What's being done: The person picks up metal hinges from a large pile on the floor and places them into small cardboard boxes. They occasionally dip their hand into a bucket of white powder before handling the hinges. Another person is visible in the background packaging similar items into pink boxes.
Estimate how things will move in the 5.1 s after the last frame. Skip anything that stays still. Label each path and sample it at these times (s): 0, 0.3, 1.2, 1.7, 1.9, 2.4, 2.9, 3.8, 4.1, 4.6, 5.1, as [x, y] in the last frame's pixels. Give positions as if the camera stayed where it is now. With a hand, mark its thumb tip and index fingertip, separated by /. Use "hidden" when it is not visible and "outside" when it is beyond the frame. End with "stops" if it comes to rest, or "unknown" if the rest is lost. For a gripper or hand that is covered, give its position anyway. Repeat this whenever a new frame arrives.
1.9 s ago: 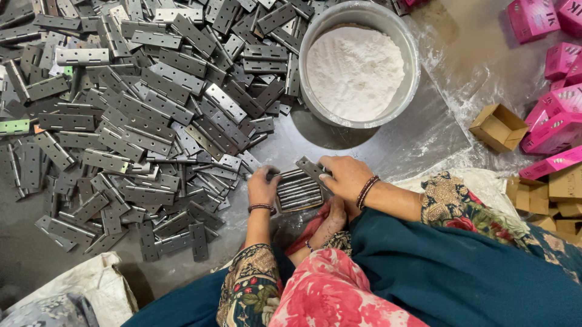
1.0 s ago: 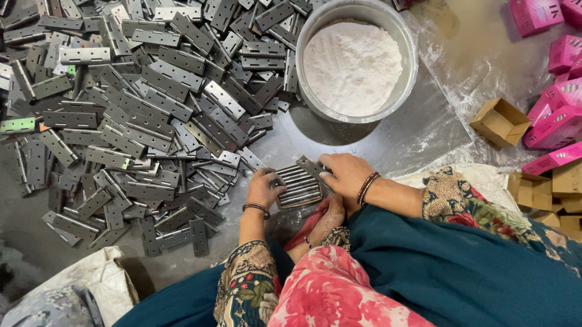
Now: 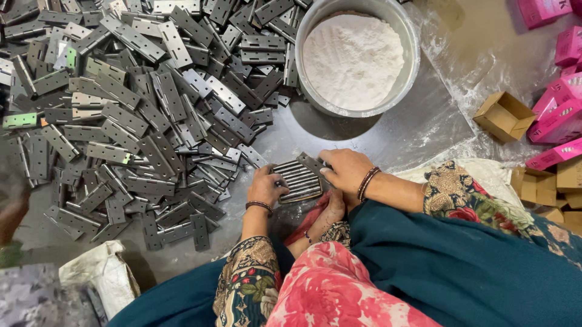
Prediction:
small cardboard box packed with hinges: [297, 182] [297, 180] [310, 176] [309, 176] [310, 175] [308, 173] [304, 177] [296, 183] [295, 178] [290, 173] [299, 160]
steel hinge: [311, 163] [311, 163] [345, 152] [344, 153] [342, 150] [314, 135] [307, 151] [289, 168] [292, 161] hidden hidden
left hand: [286, 192]/[284, 184] [288, 200]/[284, 183] [300, 169]/[300, 166] [303, 168]/[301, 167] [304, 166]/[301, 163] [292, 165]/[292, 155] [293, 180]/[290, 160] [275, 173]/[272, 169] [274, 169]/[269, 162] [270, 176]/[266, 179] [261, 155]/[267, 151]
right hand: [323, 171]/[325, 164] [322, 171]/[324, 162] [360, 153]/[355, 149] [360, 150]/[353, 144] [352, 148]/[344, 141] [317, 149]/[323, 142] [320, 157]/[315, 149] [304, 167]/[297, 159] [309, 160]/[312, 152] [319, 101]/[317, 94] [341, 107]/[336, 101]

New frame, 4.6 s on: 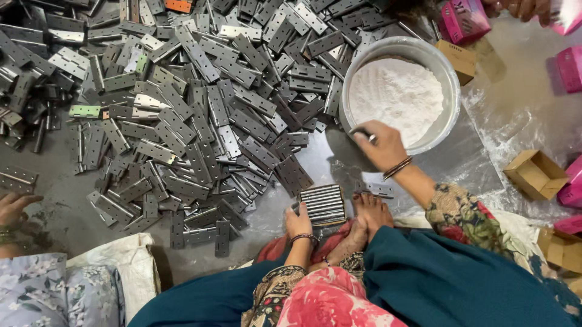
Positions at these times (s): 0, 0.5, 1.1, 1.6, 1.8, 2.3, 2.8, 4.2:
small cardboard box packed with hinges: [323, 205] [335, 195] [335, 195] [335, 195] [335, 195] [335, 195] [344, 191] [533, 68]
small open brown cardboard box: [537, 175] [537, 175] [537, 175] [537, 175] [537, 175] [537, 175] [537, 175] [551, 157]
left hand: [300, 205]/[296, 207] [296, 185]/[301, 180] [279, 214]/[273, 198] [289, 207]/[281, 189] [291, 205]/[282, 187] [293, 206]/[283, 188] [290, 206]/[281, 188] [278, 207]/[276, 185]
right hand: [360, 141]/[358, 134] [377, 146]/[372, 139] [378, 144]/[375, 138] [356, 186]/[347, 178] [385, 196]/[379, 178] [385, 193]/[387, 181] [336, 221]/[317, 184] [504, 157]/[521, 141]

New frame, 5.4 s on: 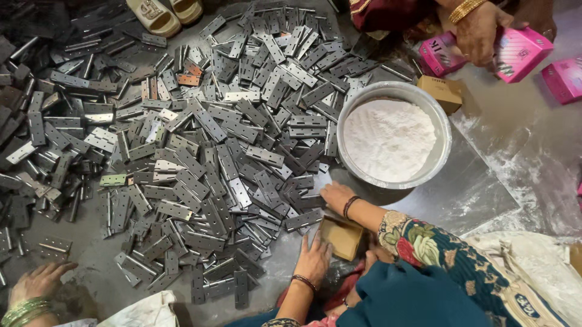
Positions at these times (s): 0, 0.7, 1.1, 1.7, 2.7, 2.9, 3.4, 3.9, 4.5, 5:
steel hinge: [322, 179] [369, 198] [344, 215] hidden [344, 243] [342, 244] hidden hidden hidden hidden
steel hinge: hidden hidden hidden hidden [344, 190] [329, 230] hidden hidden hidden hidden
steel hinge: hidden hidden hidden hidden hidden [302, 213] [302, 213] [307, 222] [309, 218] [347, 198]
left hand: [325, 257]/[329, 243] [330, 254]/[330, 249] [330, 254]/[330, 248] [330, 252]/[332, 239] [329, 250]/[329, 240] [329, 249]/[328, 242] [330, 252]/[333, 234] [334, 251]/[332, 238] [332, 251]/[334, 235] [339, 255]/[342, 237]
right hand: [329, 200]/[325, 194] [375, 209]/[377, 195] [348, 220]/[343, 216] [350, 250]/[347, 248] [355, 205]/[357, 201] [347, 233]/[342, 230] [348, 242]/[349, 242] [314, 227]/[312, 221] [325, 216]/[321, 212] [369, 205]/[368, 197]

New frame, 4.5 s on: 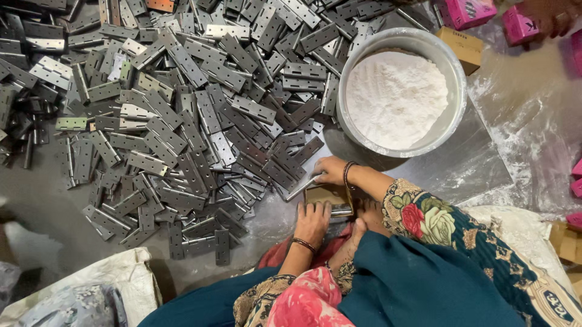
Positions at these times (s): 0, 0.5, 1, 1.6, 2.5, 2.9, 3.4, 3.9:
steel hinge: [302, 185] [345, 166] [337, 156] [320, 207] hidden hidden hidden hidden
steel hinge: [306, 151] [306, 151] [306, 151] [306, 151] [333, 160] [347, 164] [328, 194] hidden
right hand: [317, 181]/[313, 177] [365, 173]/[364, 164] [348, 183]/[351, 154] [336, 208]/[334, 205] [354, 168]/[344, 163] [351, 178]/[352, 158] [336, 207]/[336, 206] [299, 179]/[301, 164]

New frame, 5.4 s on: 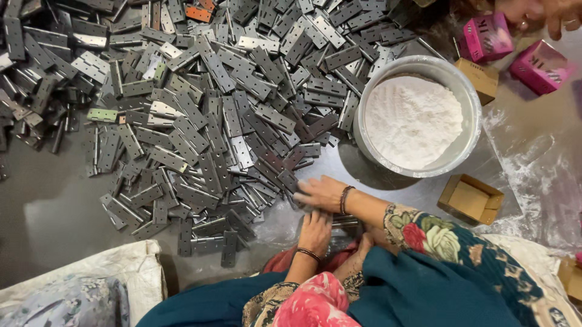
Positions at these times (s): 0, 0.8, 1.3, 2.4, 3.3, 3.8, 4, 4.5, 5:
steel hinge: [291, 183] [315, 195] [329, 202] hidden hidden hidden hidden hidden hidden
steel hinge: hidden hidden hidden [358, 181] [327, 201] hidden hidden hidden hidden
steel hinge: hidden hidden hidden hidden hidden hidden hidden [302, 170] [341, 169]
left hand: [327, 228]/[328, 209] [327, 226]/[329, 204] [325, 225]/[327, 208] [340, 223]/[349, 202] [325, 226]/[326, 210] [327, 225]/[329, 204] stops
right hand: [314, 199]/[302, 192] [378, 180]/[373, 163] [346, 209]/[342, 205] [382, 198]/[375, 189] [342, 209]/[341, 205] [348, 216]/[344, 209] [339, 190]/[335, 186] [328, 180]/[308, 168] [362, 182]/[359, 176]

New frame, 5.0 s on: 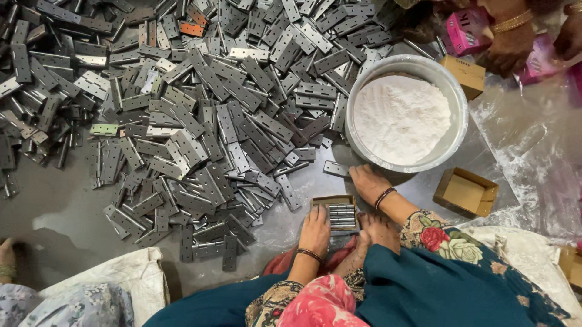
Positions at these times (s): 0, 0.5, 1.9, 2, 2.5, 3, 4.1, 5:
steel hinge: hidden hidden [296, 161] [300, 159] [344, 199] [327, 197] hidden hidden
steel hinge: hidden hidden hidden hidden hidden hidden [327, 146] [351, 170]
right hand: [358, 181]/[355, 175] [347, 181]/[346, 178] [309, 166]/[304, 161] [315, 168]/[313, 164] [365, 201]/[367, 195] [351, 208]/[346, 201] [319, 169]/[314, 157] [364, 187]/[365, 188]

